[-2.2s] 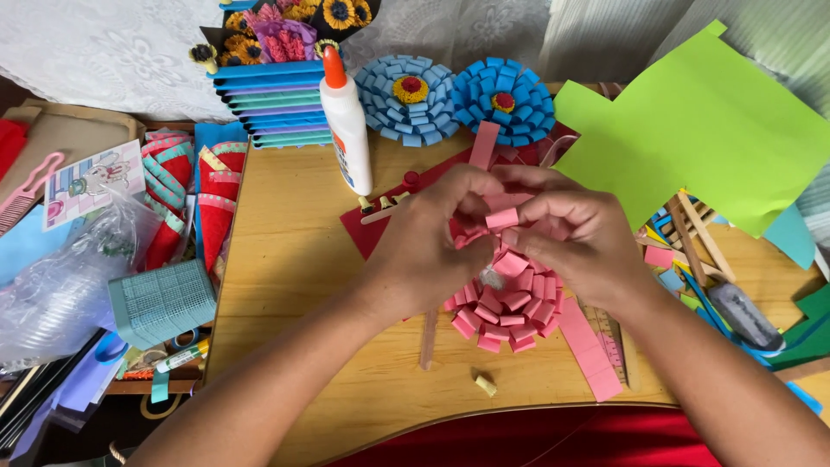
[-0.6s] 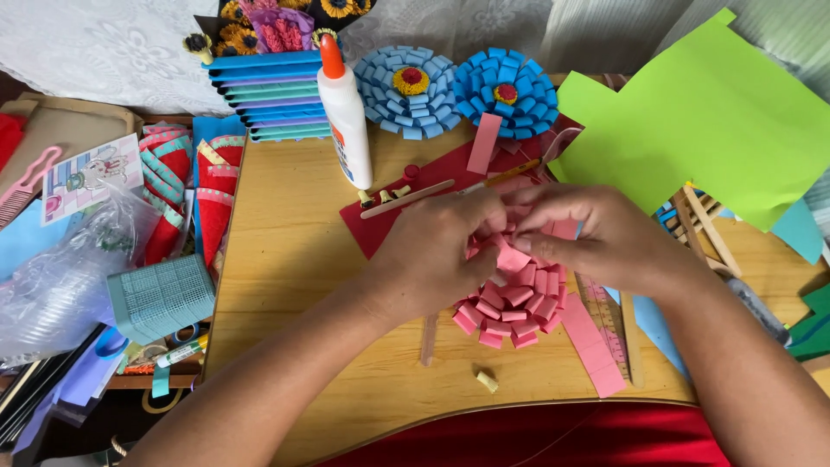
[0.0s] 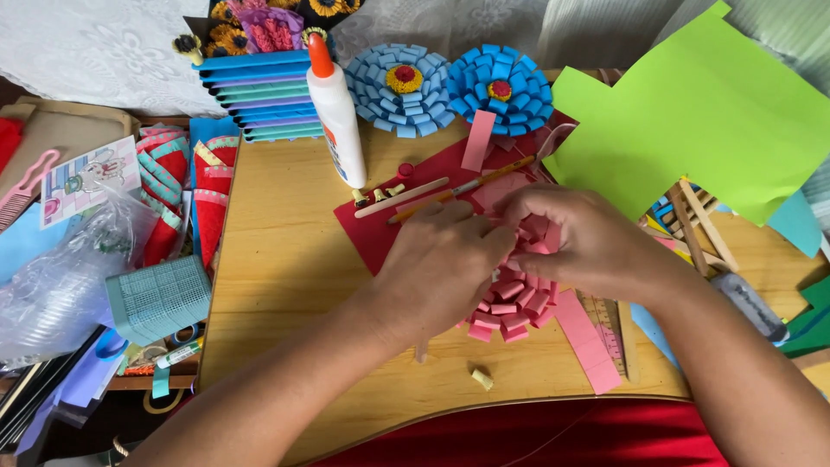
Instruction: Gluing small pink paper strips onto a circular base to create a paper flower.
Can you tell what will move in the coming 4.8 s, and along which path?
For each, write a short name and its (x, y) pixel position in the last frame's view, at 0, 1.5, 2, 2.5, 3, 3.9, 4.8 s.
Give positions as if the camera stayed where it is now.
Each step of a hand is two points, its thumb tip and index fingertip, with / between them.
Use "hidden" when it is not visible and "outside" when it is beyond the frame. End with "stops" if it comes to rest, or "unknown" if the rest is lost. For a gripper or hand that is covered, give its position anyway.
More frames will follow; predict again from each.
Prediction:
pink paper flower: (503, 276) (485, 272) (484, 272) (489, 268) (491, 266) (499, 271) (500, 269)
wooden popsicle stick: (421, 350) (426, 316) (427, 319) (419, 320) (438, 297) (495, 229) hidden
left hand: (484, 251)/(509, 230) (416, 275)/(417, 255) (413, 289)/(423, 248) (422, 299)/(414, 248) (417, 251)/(419, 235) (479, 252)/(484, 245) (480, 247)/(476, 249)
right hand: (511, 264)/(508, 241) (494, 265)/(480, 200) (492, 264)/(475, 203) (502, 257)/(489, 204) (500, 253)/(490, 202) (503, 251)/(500, 218) (512, 252)/(496, 215)

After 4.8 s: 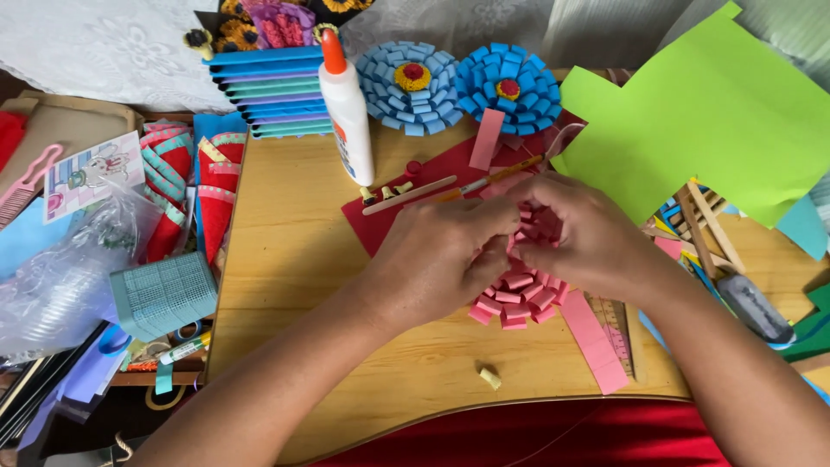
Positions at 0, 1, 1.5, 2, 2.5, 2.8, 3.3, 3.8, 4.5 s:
left hand: (492, 242)/(490, 244) (498, 243)/(521, 228) (496, 246)/(496, 248) (498, 255)/(511, 248) (495, 255)/(509, 253) (493, 247)/(495, 249) (491, 254)/(496, 257) (487, 247)/(505, 227) (477, 228)/(442, 248)
right hand: (522, 248)/(507, 211) (503, 244)/(488, 220) (501, 244)/(488, 225) (516, 241)/(498, 235) (510, 239)/(504, 238) (511, 237)/(505, 233) (508, 245)/(500, 230) (500, 247)/(493, 220) (507, 249)/(502, 233)

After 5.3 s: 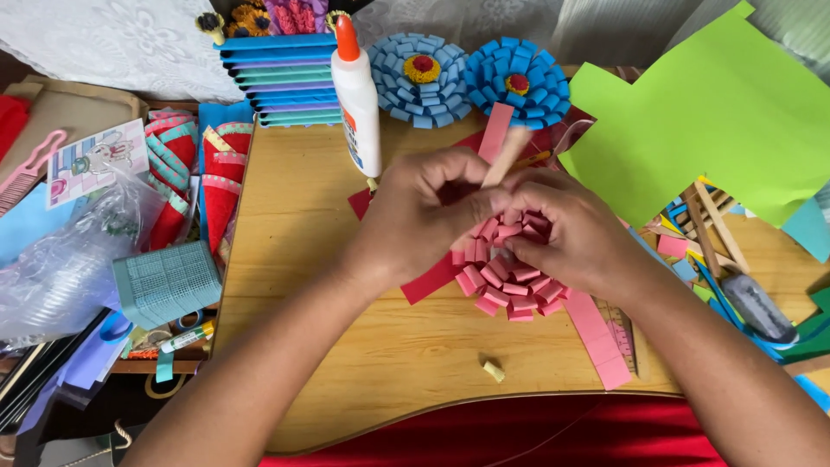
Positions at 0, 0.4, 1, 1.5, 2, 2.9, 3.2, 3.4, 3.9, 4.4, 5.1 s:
wooden popsicle stick: (495, 175) (505, 222) (505, 222) (507, 228) (515, 239) (504, 230) hidden hidden hidden hidden hidden
left hand: (511, 198)/(505, 207) (518, 236)/(497, 249) (508, 229)/(497, 235) (509, 230)/(504, 239) (515, 241)/(507, 249) (517, 237)/(498, 240) (498, 251)/(498, 268) (499, 255)/(501, 272) (510, 250)/(522, 251) (512, 253)/(510, 264) (509, 248)/(523, 243)
right hand: (511, 242)/(502, 216) (513, 237)/(506, 226) (511, 239)/(501, 218) (519, 238)/(504, 216) (511, 240)/(503, 215) (523, 228)/(511, 231) (520, 229)/(511, 232) (522, 229)/(512, 231) (529, 233)/(512, 232) (525, 229)/(511, 230) (522, 230)/(508, 224)

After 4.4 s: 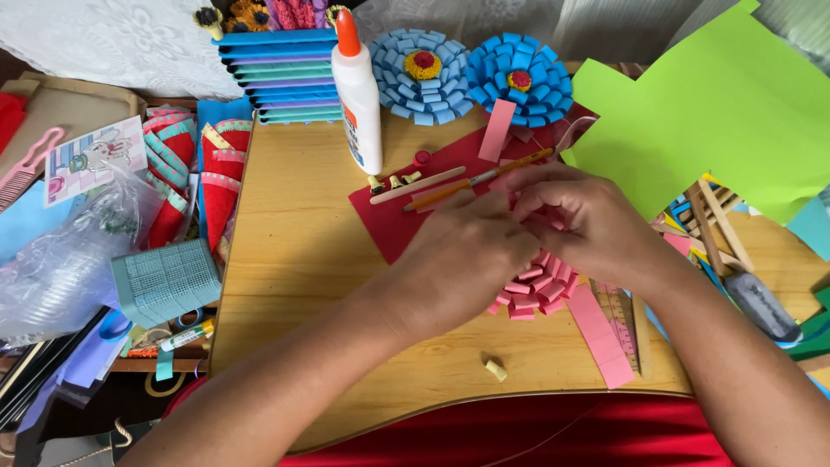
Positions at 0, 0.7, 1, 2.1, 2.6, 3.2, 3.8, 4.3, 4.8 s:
pink paper flower: (520, 257) (520, 255) (521, 255) (520, 254) (521, 253) (511, 265) (511, 265) (515, 271) (505, 265)
wooden popsicle stick: hidden hidden hidden hidden hidden (476, 160) (385, 295) hidden hidden
left hand: (514, 251)/(513, 261) (513, 245)/(526, 241) (511, 249)/(515, 262) (511, 246)/(515, 254) (504, 241)/(519, 243) (495, 171)/(468, 189) (440, 217)/(436, 199) (444, 253)/(436, 253) (431, 213)/(443, 208)
right hand: (528, 227)/(514, 228) (526, 227)/(512, 221) (529, 229)/(512, 220) (525, 227)/(507, 216) (532, 226)/(521, 213) (528, 220)/(522, 182) (549, 204)/(541, 179) (549, 213)/(535, 191) (544, 208)/(534, 193)

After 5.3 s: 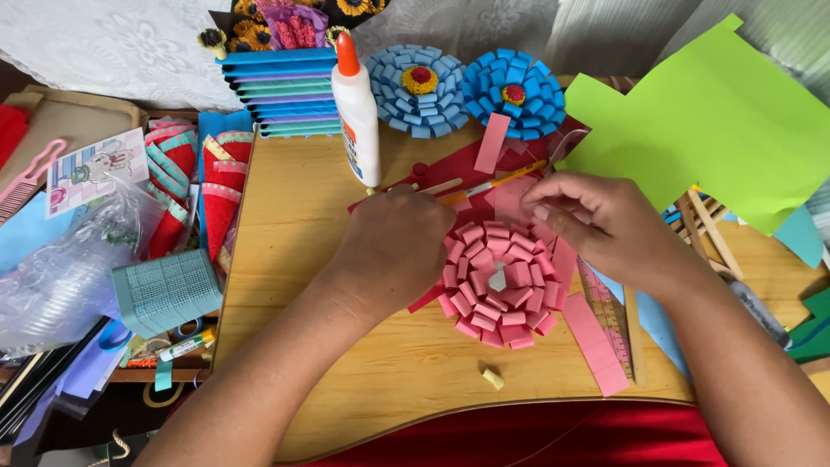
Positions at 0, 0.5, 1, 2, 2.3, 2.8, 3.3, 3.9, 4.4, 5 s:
white glue bottle with orange cap: (357, 118) (357, 118) (357, 118) (357, 118) (357, 118) (357, 118) (357, 118) (352, 113) (403, 106) (429, 112)
wooden popsicle stick: hidden (384, 307) (382, 297) (378, 309) (378, 309) (379, 310) (397, 272) stops
short flat pink paper strip: (492, 143) (492, 143) (492, 143) (481, 147) (489, 145) (524, 173) (534, 188) (556, 170) (572, 159) (555, 168)
left hand: (434, 247)/(431, 239) (434, 212)/(428, 219) (430, 172)/(432, 179) (442, 168)/(454, 162) (445, 170)/(454, 168) (452, 181)/(482, 158) (416, 122)/(349, 54) (398, 140)/(310, 80) (411, 149)/(397, 105) (422, 175)/(400, 119)
right hand: (544, 212)/(521, 197) (577, 170)/(564, 156) (574, 158)/(566, 137) (485, 164)/(463, 143) (485, 166)/(471, 155) (520, 195)/(542, 158) (526, 202)/(532, 186) (577, 181)/(562, 163) (564, 172)/(583, 151) (550, 182)/(558, 165)

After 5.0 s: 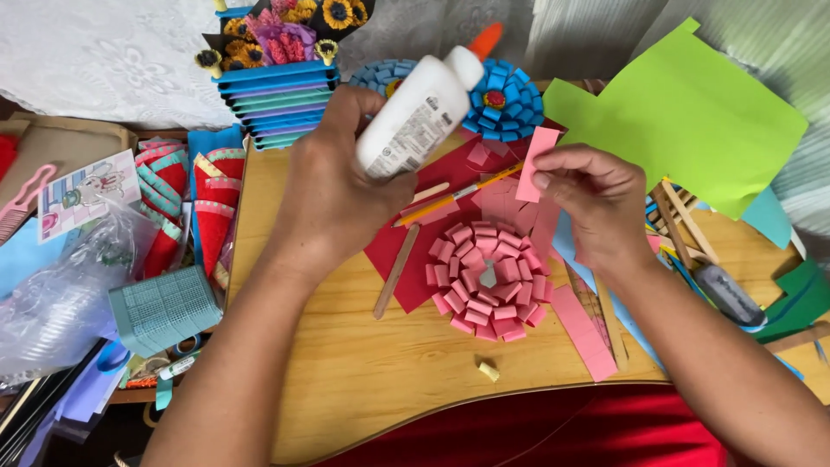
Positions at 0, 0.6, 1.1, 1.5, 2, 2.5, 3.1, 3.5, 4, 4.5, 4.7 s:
white glue bottle with orange cap: (415, 117) (344, 112) (365, 105) (364, 104) (381, 112) (380, 114) (384, 115) stops
short flat pink paper strip: (537, 165) (517, 177) (503, 187) (491, 201) (482, 210) (480, 211) (480, 211) stops
left hand: (411, 176)/(388, 125) (291, 74)/(311, 74) (392, 124)/(369, 96) (397, 124)/(369, 97) (415, 135)/(394, 116) (418, 137)/(392, 122) (421, 140)/(403, 122) (422, 137)/(402, 127) (424, 143)/(404, 119) (426, 143)/(405, 124) (427, 143)/(409, 128)
right hand: (533, 178)/(540, 162) (520, 194)/(520, 178) (506, 208)/(506, 193) (497, 226)/(496, 200) (494, 237)/(490, 205) (494, 238)/(490, 204) (491, 240)/(488, 206) stops

